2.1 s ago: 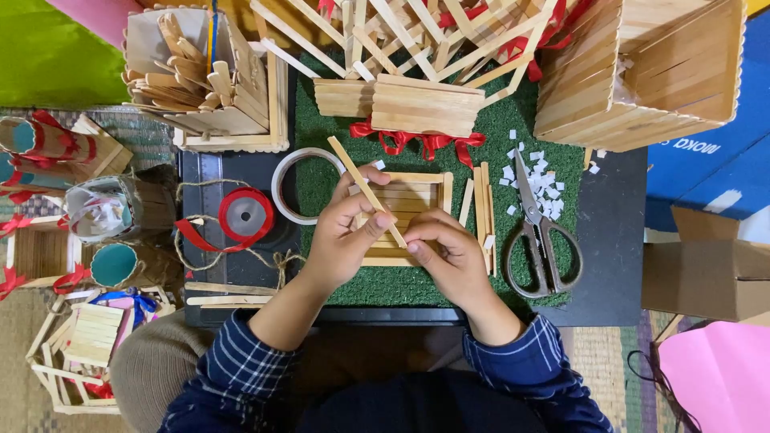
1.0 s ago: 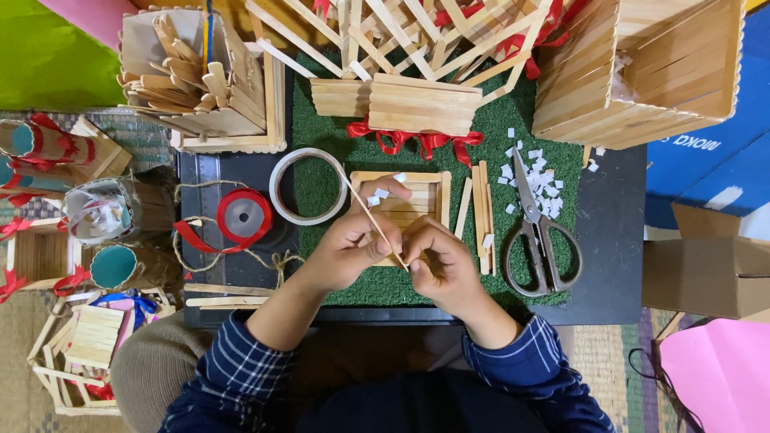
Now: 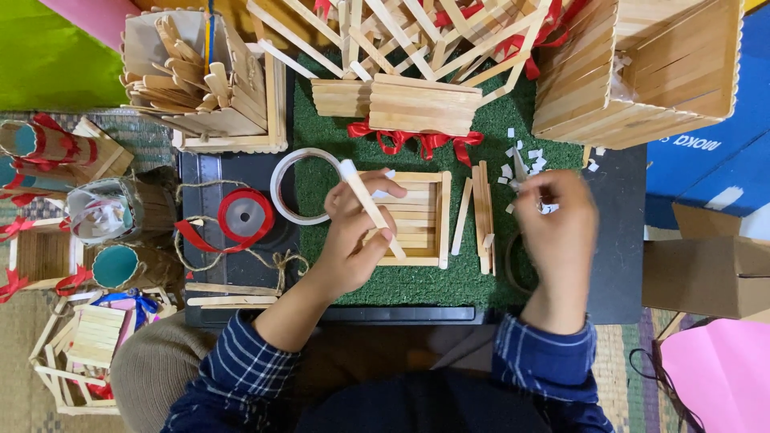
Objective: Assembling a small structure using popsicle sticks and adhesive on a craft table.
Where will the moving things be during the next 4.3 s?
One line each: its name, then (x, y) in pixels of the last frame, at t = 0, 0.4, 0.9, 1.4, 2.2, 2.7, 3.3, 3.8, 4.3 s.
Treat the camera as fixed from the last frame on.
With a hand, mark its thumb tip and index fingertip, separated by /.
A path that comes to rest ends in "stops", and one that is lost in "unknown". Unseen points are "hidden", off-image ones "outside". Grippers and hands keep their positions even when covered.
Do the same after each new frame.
wooden popsicle stick: (373, 209) (392, 225) (401, 232) (415, 236) (358, 233) (360, 242) (374, 262) (375, 269) (374, 268)
left hand: (399, 228)/(393, 240) (394, 257)/(389, 262) (398, 259)/(395, 269) (415, 256)/(409, 254) (399, 218)/(394, 246) (402, 222)/(406, 240) (417, 255)/(413, 236) (419, 265)/(420, 243) (415, 258)/(411, 246)
right hand: (527, 192)/(528, 188) (563, 181)/(570, 185) (577, 166)/(572, 161) (428, 228)/(446, 191) (425, 226)/(436, 199) (419, 226)/(415, 215) (437, 226)/(431, 214) (433, 236)/(429, 227) (432, 235)/(431, 234)

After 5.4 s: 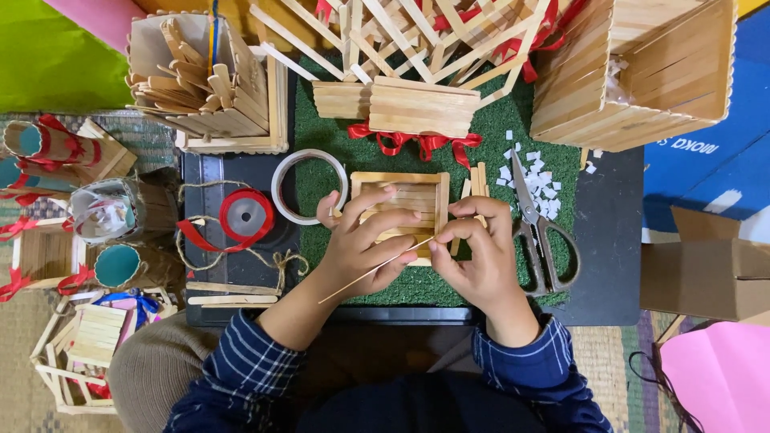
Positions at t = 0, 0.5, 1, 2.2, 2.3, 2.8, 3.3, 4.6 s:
wooden popsicle stick: (375, 269) (373, 267) (345, 234) (379, 196) (382, 208) (375, 211) (354, 208) (356, 213)
left hand: (418, 259)/(414, 246) (417, 251)/(411, 248) (390, 221)/(393, 236) (391, 201)/(382, 212) (390, 204)/(379, 214) (382, 204)/(375, 210) (347, 207)/(338, 194) (363, 197)/(353, 199)
right hand: (431, 239)/(443, 238) (434, 242)/(438, 247) (571, 187)/(573, 178) (400, 243)/(404, 234) (409, 232)/(403, 225) (386, 213)/(394, 188) (374, 205)/(383, 181) (375, 207)/(381, 187)

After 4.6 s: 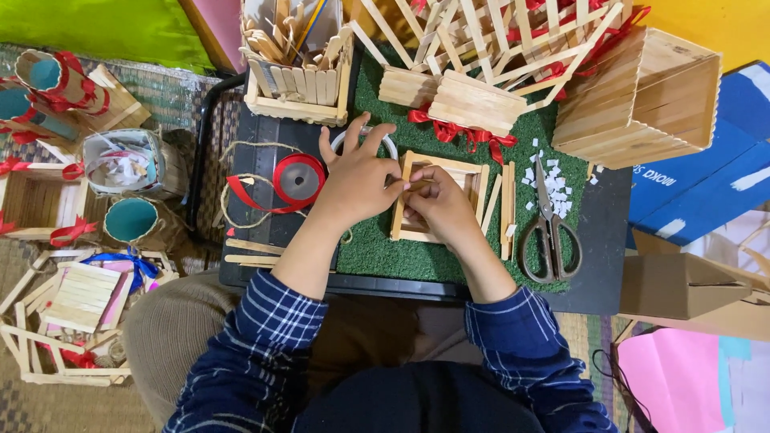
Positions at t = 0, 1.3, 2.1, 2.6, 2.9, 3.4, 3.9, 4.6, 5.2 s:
wooden popsicle stick: (511, 207) (511, 207) (522, 212) (535, 213) (559, 187) (452, 194) (448, 209) (421, 184) (421, 194)
left hand: (403, 185)/(392, 185) (406, 186)/(395, 185) (421, 177)/(444, 153) (421, 173)/(443, 149) (430, 174)/(453, 179) (450, 211)/(436, 229) (459, 228)/(475, 233) (444, 198)/(467, 186) (447, 199)/(455, 195)
right hand: (407, 197)/(412, 180) (399, 225)/(414, 156) (522, 211)/(531, 194) (542, 198)/(548, 188) (579, 174)/(624, 147) (479, 177)/(489, 144) (483, 190)/(480, 180) (508, 197)/(506, 200) (467, 212)/(495, 186)

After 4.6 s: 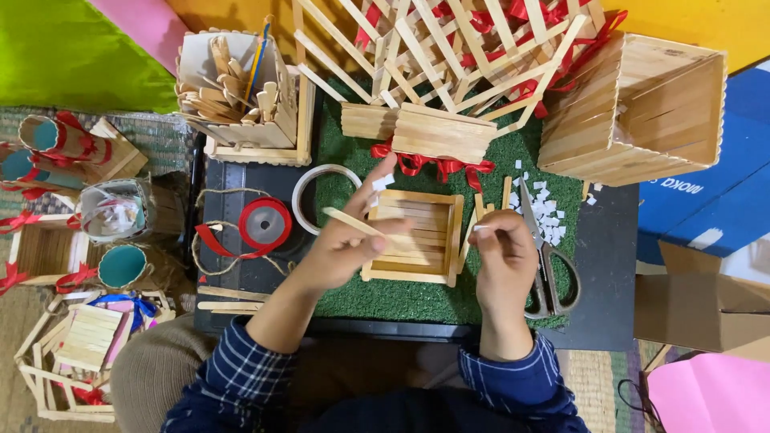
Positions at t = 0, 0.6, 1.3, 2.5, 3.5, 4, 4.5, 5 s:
wooden popsicle stick: (363, 227) (382, 229) (392, 246) (391, 243) (361, 228) (367, 236) (373, 256) (390, 310)
left hand: (388, 242)/(413, 227) (405, 235)/(416, 230) (419, 241)/(432, 232) (414, 243)/(430, 234) (361, 230)/(402, 221) (375, 233)/(402, 241) (388, 265)/(388, 283) (387, 325)/(370, 332)
right hand: (480, 227)/(477, 230) (436, 245)/(463, 217) (450, 238)/(445, 240) (452, 233)/(460, 228) (403, 248)/(403, 240) (416, 248)/(412, 246) (472, 228)/(468, 224) (414, 276)/(408, 276)

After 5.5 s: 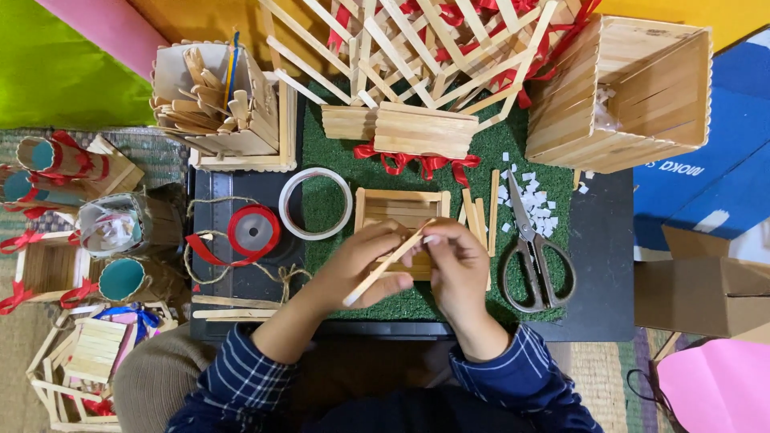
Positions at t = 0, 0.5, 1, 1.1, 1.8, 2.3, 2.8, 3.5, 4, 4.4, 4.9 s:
wooden popsicle stick: (389, 262) (362, 244) (361, 240) (361, 239) (358, 238) (349, 230) (367, 255) (372, 253) stops
left hand: (413, 285)/(412, 269) (383, 239)/(400, 251) (384, 244)/(391, 261) (386, 244)/(382, 271) (384, 240)/(378, 264) (369, 235)/(387, 249) (396, 245)/(385, 269) (395, 237)/(386, 255) (397, 235)/(389, 251) stops
right hand: (432, 237)/(424, 234) (434, 240)/(428, 234) (416, 255)/(414, 249) (413, 256)/(412, 251) (410, 252)/(406, 251) (417, 250)/(401, 245) (423, 248)/(417, 239) (414, 236)/(409, 223) (418, 232)/(410, 225) (410, 232)/(412, 228) (409, 233)/(409, 229)

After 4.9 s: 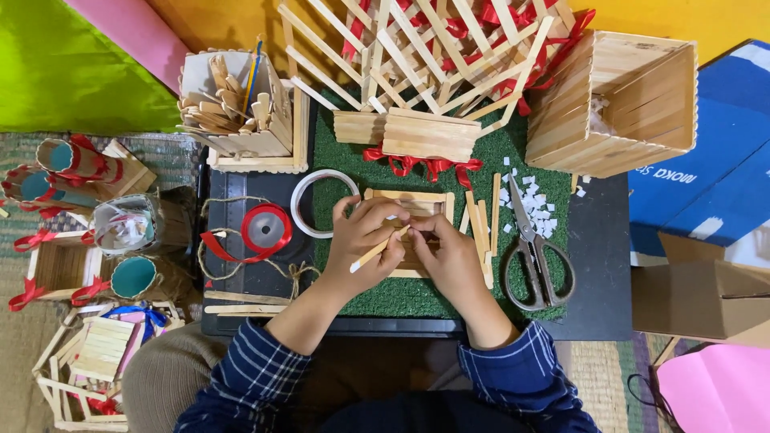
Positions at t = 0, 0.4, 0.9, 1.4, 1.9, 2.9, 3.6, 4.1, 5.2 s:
wooden popsicle stick: (380, 248) (383, 247) (380, 235) (377, 236) (379, 238) (383, 242) (385, 243) (361, 242) (388, 257)
left hand: (397, 232)/(391, 245) (400, 230)/(393, 243) (398, 223)/(404, 226) (395, 224)/(401, 229) (398, 226)/(401, 228) (401, 226)/(399, 237) (403, 231)/(400, 247) (402, 245)/(384, 257) (417, 266)/(423, 248)
right hand: (412, 233)/(412, 229) (414, 230)/(418, 228) (410, 226)/(415, 222) (413, 226)/(415, 224) (413, 227)/(414, 224) (419, 231)/(418, 228) (437, 230)/(436, 229) (524, 206)/(526, 201) (397, 260)/(389, 236)

